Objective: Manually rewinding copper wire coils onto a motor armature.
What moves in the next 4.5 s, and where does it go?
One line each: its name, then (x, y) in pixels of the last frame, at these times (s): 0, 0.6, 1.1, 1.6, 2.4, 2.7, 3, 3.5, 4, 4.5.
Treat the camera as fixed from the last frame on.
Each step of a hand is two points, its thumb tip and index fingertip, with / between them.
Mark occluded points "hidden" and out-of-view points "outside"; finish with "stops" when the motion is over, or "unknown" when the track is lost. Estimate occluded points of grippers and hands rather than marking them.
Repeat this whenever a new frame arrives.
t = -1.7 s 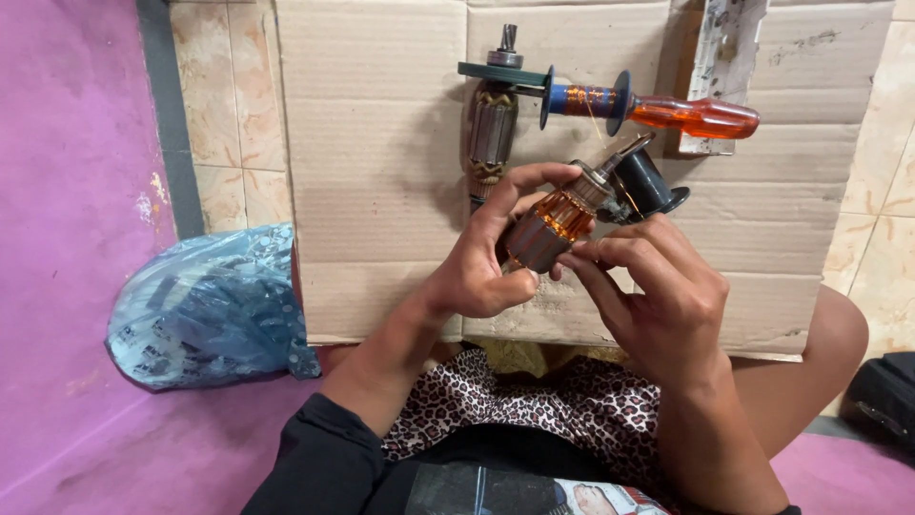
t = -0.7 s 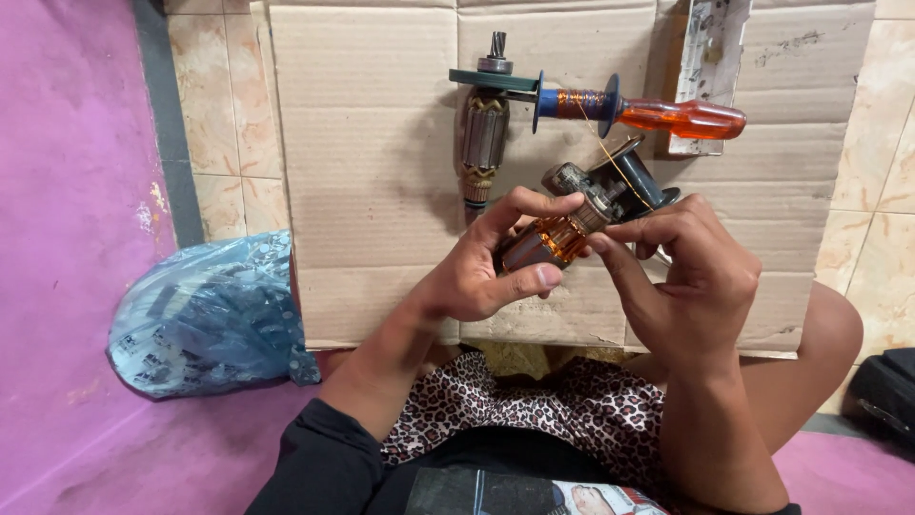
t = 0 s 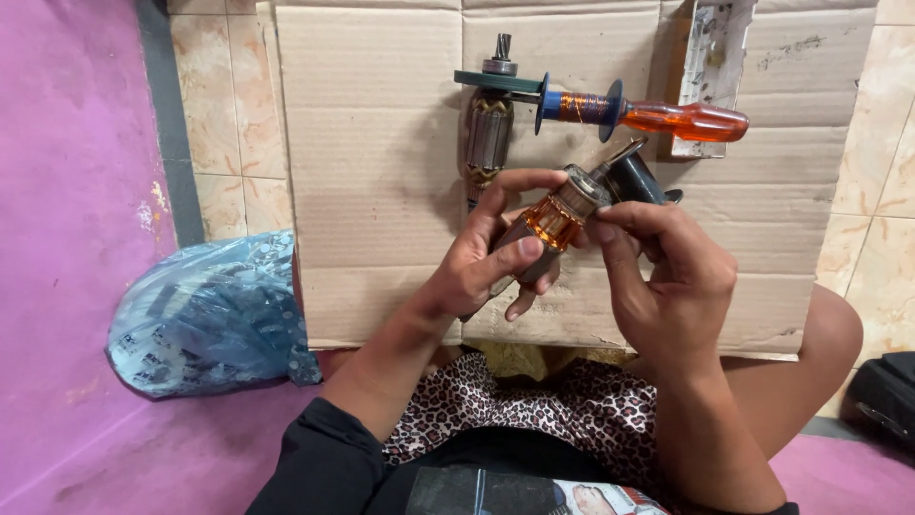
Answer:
motor armature with copper windings: (549, 227) (540, 216) (539, 219) (539, 216) (541, 215) (541, 217) (542, 217) (534, 222) (515, 238) (520, 246)
thin copper wire strand: (606, 172) (614, 172) (620, 172) (630, 169) (635, 169) (631, 173) (629, 177) (622, 196) (609, 225) (566, 238)
left hand: (542, 248)/(553, 174) (549, 242)/(545, 167) (557, 249)/(552, 179) (544, 244)/(546, 168) (547, 246)/(547, 172) (550, 248)/(552, 179) (552, 245)/(552, 179) (548, 256)/(552, 158) (549, 260)/(550, 225) (552, 265)/(555, 226)
right hand: (601, 231)/(606, 218) (601, 232)/(586, 214) (611, 239)/(581, 208) (618, 238)/(585, 206) (621, 230)/(587, 200) (615, 233)/(583, 203) (612, 241)/(587, 209) (591, 246)/(578, 210) (578, 236)/(557, 231) (589, 235)/(571, 239)

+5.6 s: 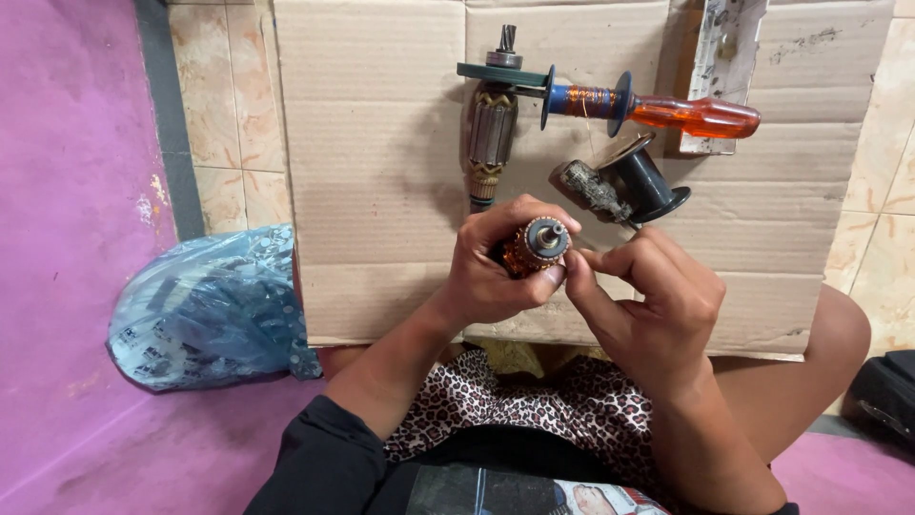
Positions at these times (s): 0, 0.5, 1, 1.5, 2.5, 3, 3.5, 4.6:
motor armature with copper windings: (533, 248) (539, 258) (539, 258) (516, 232) (504, 212) (499, 211) (522, 211) (546, 218)
thin copper wire strand: (586, 256) (594, 268) (597, 266) (563, 248) (534, 263) (520, 265) (540, 268) (555, 255)
left hand: (553, 272)/(569, 230) (563, 282)/(574, 234) (571, 270)/(571, 234) (537, 248)/(556, 199) (470, 178)/(528, 160) (458, 173)/(523, 161) (513, 199)/(548, 169) (537, 270)/(568, 163)
right hand: (571, 261)/(602, 280) (580, 267)/(616, 304) (578, 258)/(606, 305) (550, 252)/(573, 284) (544, 270)/(522, 259) (524, 273)/(517, 271) (538, 276)/(537, 271) (566, 249)/(572, 251)

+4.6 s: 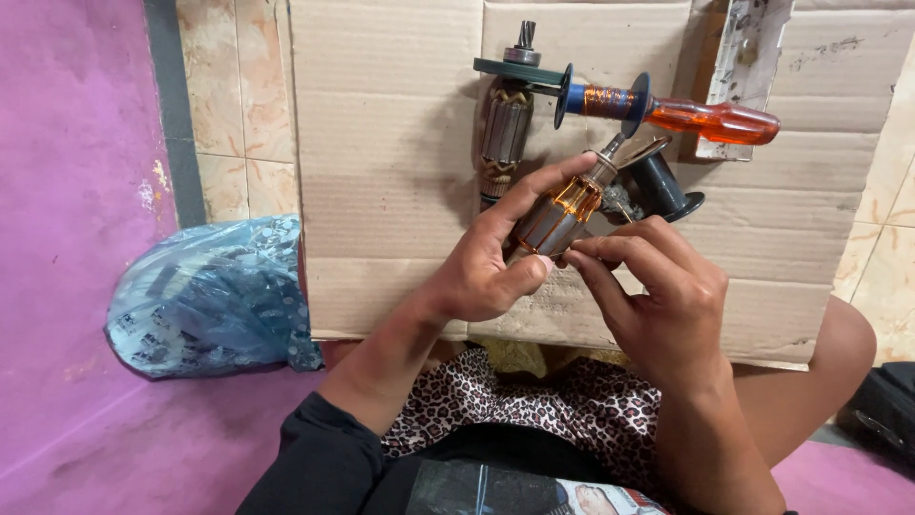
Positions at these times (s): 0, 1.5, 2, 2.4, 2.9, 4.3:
motor armature with copper windings: (559, 216) (579, 250) (581, 223) (576, 211) (559, 205) (537, 197)
thin copper wire strand: (566, 253) (634, 224) (628, 220) (614, 214) (586, 227) (558, 244)
left hand: (548, 268)/(583, 162) (530, 299)/(625, 211) (573, 236)/(606, 161) (573, 220)/(595, 143) (544, 214)/(537, 127) (513, 190)/(556, 161)
right hand: (577, 248)/(583, 250) (635, 232)/(659, 226) (634, 219)/(632, 215) (625, 220)/(622, 216) (594, 235)/(590, 221) (564, 253)/(574, 248)

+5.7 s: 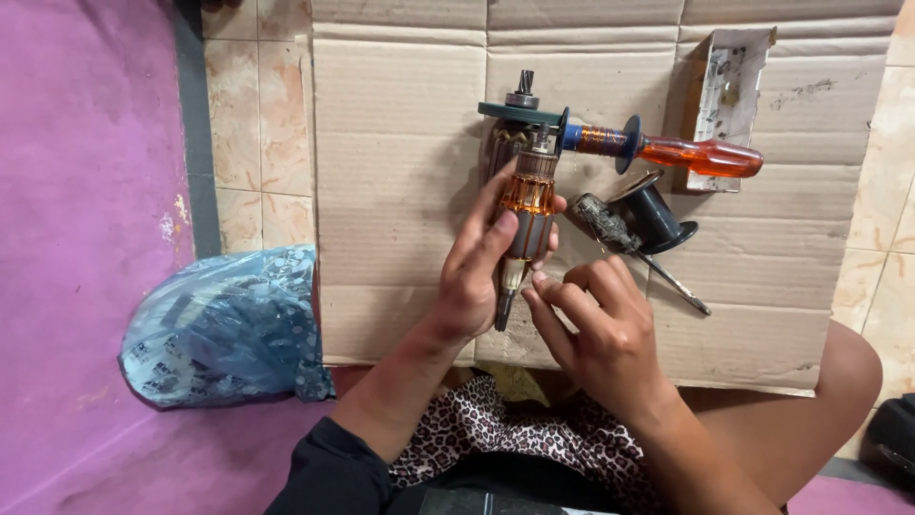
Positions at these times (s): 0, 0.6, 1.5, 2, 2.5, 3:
motor armature with copper windings: (526, 217) (517, 213) (523, 217) (518, 217) (523, 217) (543, 232)
thin copper wire strand: (532, 283) (526, 286) (526, 288) (527, 288) (540, 284) (561, 272)
left hand: (508, 216)/(527, 160) (525, 266)/(523, 167) (518, 261)/(534, 173) (526, 264)/(529, 172) (528, 263)/(530, 164) (549, 288)/(544, 174)
right hand: (535, 283)/(541, 285) (531, 291)/(534, 291) (529, 291)/(532, 288) (530, 292)/(533, 290) (542, 282)/(546, 287) (557, 270)/(562, 284)

